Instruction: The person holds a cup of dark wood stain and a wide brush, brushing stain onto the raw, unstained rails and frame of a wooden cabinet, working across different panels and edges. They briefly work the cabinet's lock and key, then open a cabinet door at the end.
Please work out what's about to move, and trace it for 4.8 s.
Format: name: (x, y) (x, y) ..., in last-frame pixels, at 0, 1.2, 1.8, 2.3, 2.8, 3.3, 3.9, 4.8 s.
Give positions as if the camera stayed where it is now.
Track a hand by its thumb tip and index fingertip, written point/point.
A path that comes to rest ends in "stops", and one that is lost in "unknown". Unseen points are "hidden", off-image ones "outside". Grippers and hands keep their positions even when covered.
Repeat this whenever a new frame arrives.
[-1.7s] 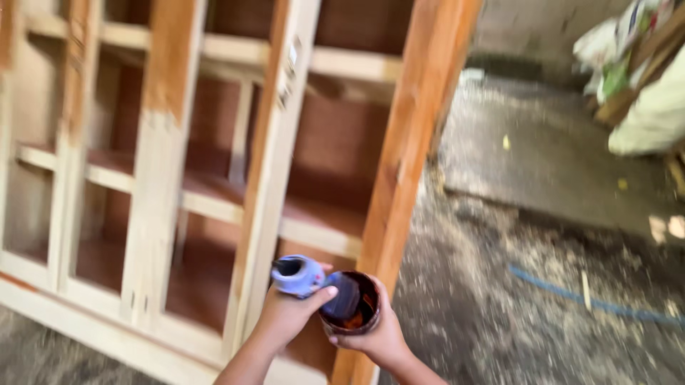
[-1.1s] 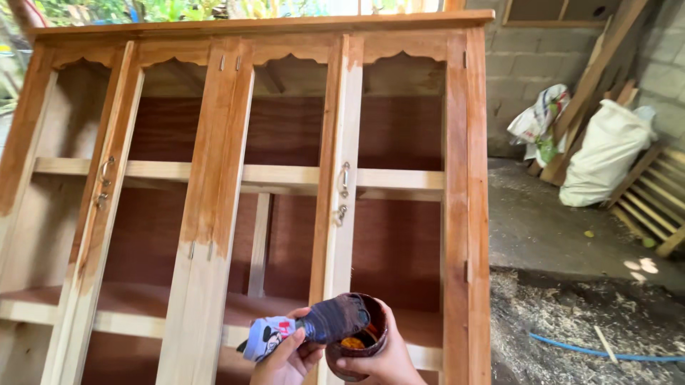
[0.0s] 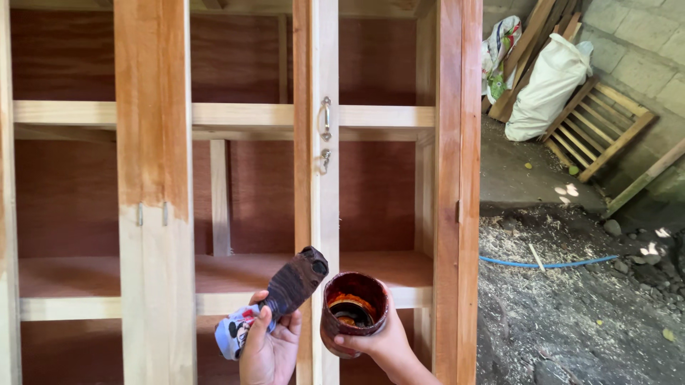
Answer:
wide brush wrapped in a blue cartoon sock: (274, 301) (315, 260) (325, 275) (321, 269) (289, 262) (291, 238) (402, 211) (437, 174)
dark red cup of wood stain: (354, 313) (386, 239) (389, 253) (385, 249) (371, 259) (373, 244) (464, 228) (495, 176)
left hand: (266, 312)/(265, 296) (321, 263)/(314, 249) (327, 280)/(315, 267) (318, 270)/(309, 258) (286, 266)/(274, 254) (287, 244)/(275, 233) (403, 219)/(387, 202) (438, 179)/(423, 169)
right hand: (338, 342)/(363, 283) (372, 270)/(381, 209) (379, 283)/(387, 228) (377, 279)/(385, 223) (369, 289)/(368, 228) (366, 263)/(378, 213) (456, 254)/(465, 198) (497, 197)/(482, 145)

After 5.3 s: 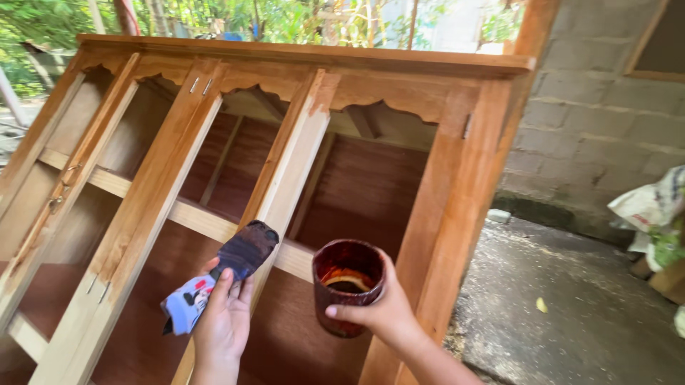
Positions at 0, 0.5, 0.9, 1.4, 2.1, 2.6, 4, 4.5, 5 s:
wide brush wrapped in a blue cartoon sock: (223, 274) (220, 259) (232, 245) (232, 264) (306, 120) (271, 208) (231, 230) (248, 176) (280, 106)
dark red cup of wood stain: (349, 286) (352, 235) (349, 226) (345, 230) (359, 213) (358, 210) (352, 213) (350, 216) (353, 209)
left hand: (226, 273)/(215, 262) (228, 252)/(216, 245) (250, 239)/(239, 232) (243, 262)/(235, 252) (310, 123)/(313, 107) (277, 221)/(278, 194) (244, 232)/(238, 219) (261, 174)/(249, 164) (293, 105)/(285, 90)
right hand: (329, 311)/(358, 248) (335, 253)/(359, 204) (332, 243)/(355, 201) (331, 247)/(350, 205) (343, 227)/(364, 187) (341, 225)/(364, 187) (338, 229)/(358, 189) (335, 231)/(354, 192) (339, 222)/(358, 189)

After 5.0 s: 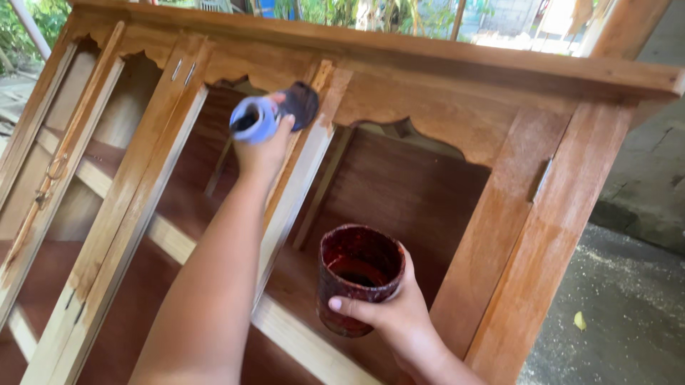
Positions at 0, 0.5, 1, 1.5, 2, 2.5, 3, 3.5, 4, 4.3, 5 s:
wide brush wrapped in a blue cartoon sock: (275, 113) (187, 302) (241, 213) (280, 143) (201, 311) (284, 120) (268, 140) (209, 285) (245, 238) (219, 259) (281, 379)
dark red cup of wood stain: (360, 277) (354, 304) (353, 297) (353, 287) (350, 304) (358, 293) (364, 292) (341, 318) (335, 327) (333, 322) outside
left hand: (293, 112)/(282, 92) (204, 304)/(193, 284) (257, 210)/(244, 194) (296, 143)/(287, 126) (218, 308)/(207, 294) (299, 116)/(280, 104) (286, 136)/(277, 127) (225, 284)/(218, 273) (257, 241)/(248, 245) (234, 255)/(227, 248) outside/(278, 375)
right hand: (336, 304)/(371, 241) (329, 333)/(364, 264) (329, 325)/(363, 257) (329, 312)/(363, 251) (327, 331)/(362, 262) (336, 321)/(369, 251) (340, 321)/(374, 255) (316, 347)/(354, 275) (312, 361)/(347, 284) (310, 358)/(342, 278) outside/(293, 336)

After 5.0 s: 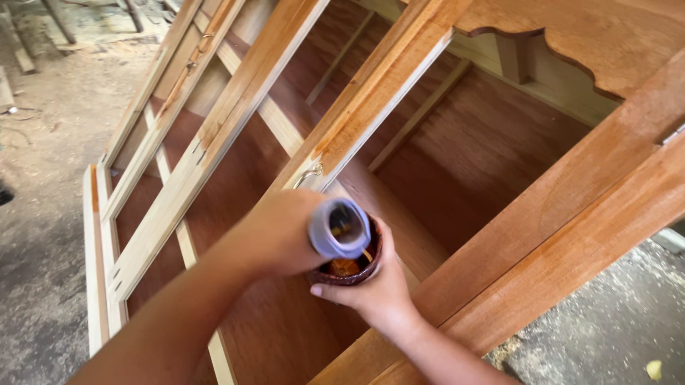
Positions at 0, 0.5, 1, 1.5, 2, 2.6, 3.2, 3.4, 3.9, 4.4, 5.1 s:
wide brush wrapped in a blue cartoon sock: (340, 232) (263, 228) (229, 299) (250, 249) (178, 345) (247, 279) (253, 249) (225, 285) (230, 247) (252, 261) (245, 239)
dark red cup of wood stain: (348, 257) (331, 257) (306, 290) (318, 289) (313, 285) (322, 279) (319, 279) (323, 276) (331, 270) stops
left hand: (347, 241)/(339, 229) (279, 236)/(279, 215) (221, 300)/(226, 287) (255, 249)/(249, 241) (188, 337)/(179, 336) (259, 290)/(254, 272) (268, 248)/(260, 241) (229, 278)/(223, 270) (239, 248)/(234, 237) (260, 261)/(258, 250) (253, 239)/(244, 229)
right hand: (314, 288)/(357, 213) (299, 294)/(338, 223) (281, 318)/(323, 260) (297, 316)/(331, 264) (292, 311)/(326, 261) (303, 306)/(335, 258) (301, 304)/(331, 259) (306, 302)/(337, 257) (313, 295)/(344, 250) stops

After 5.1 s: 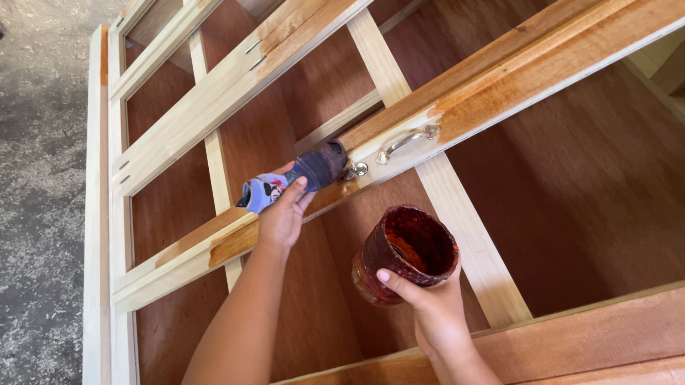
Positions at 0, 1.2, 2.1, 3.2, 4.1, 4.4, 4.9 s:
wide brush wrapped in a blue cartoon sock: (293, 178) (322, 202) (349, 148) (328, 187) (381, 172) (366, 176) (383, 183)
dark red cup of wood stain: (407, 255) (432, 260) (436, 262) (452, 256) (533, 231) stops
left hand: (303, 181)/(294, 165) (325, 195)/(317, 196) (370, 142)/(356, 135) (337, 183)/(325, 174) (400, 168)/(376, 163) (374, 161)/(365, 166) (410, 175)/(380, 178)
right hand: (383, 275)/(423, 233) (406, 280)/(445, 235) (409, 282)/(451, 237) (424, 276)/(465, 236) (492, 246)/(569, 217) (495, 237)/(574, 216) (486, 238)/(570, 212)

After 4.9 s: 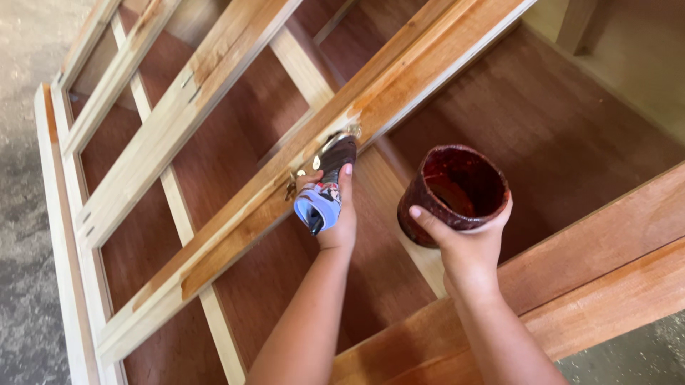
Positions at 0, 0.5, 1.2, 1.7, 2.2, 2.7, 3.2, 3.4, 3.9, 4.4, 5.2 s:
wide brush wrapped in a blue cartoon sock: (326, 183) (318, 196) (315, 177) (275, 222) (273, 193) (312, 114) (306, 119) (307, 112) (326, 134) (316, 121) (297, 118)
dark red cup of wood stain: (454, 196) (453, 195) (451, 197) (452, 196) (451, 195) (440, 195) (440, 196) (439, 196) (437, 196) (434, 197) (431, 194)
left hand: (349, 170)/(324, 178) (340, 179)/(317, 188) (324, 159)/(315, 159) (287, 203)/(271, 214) (287, 184)/(269, 175) (328, 129)/(331, 108) (317, 133)/(320, 112) (318, 131)/(323, 112) (337, 153)/(342, 124) (330, 130)/(327, 114) (308, 135)/(308, 114)
right hand: (415, 213)/(483, 175) (413, 214)/(483, 174) (411, 217)/(483, 176) (410, 219)/(484, 174) (410, 217)/(482, 173) (403, 214)/(474, 172) (400, 213)/(469, 174) (398, 215)/(467, 173) (396, 215)/(465, 173) (391, 216)/(466, 174) (390, 215)/(465, 174)

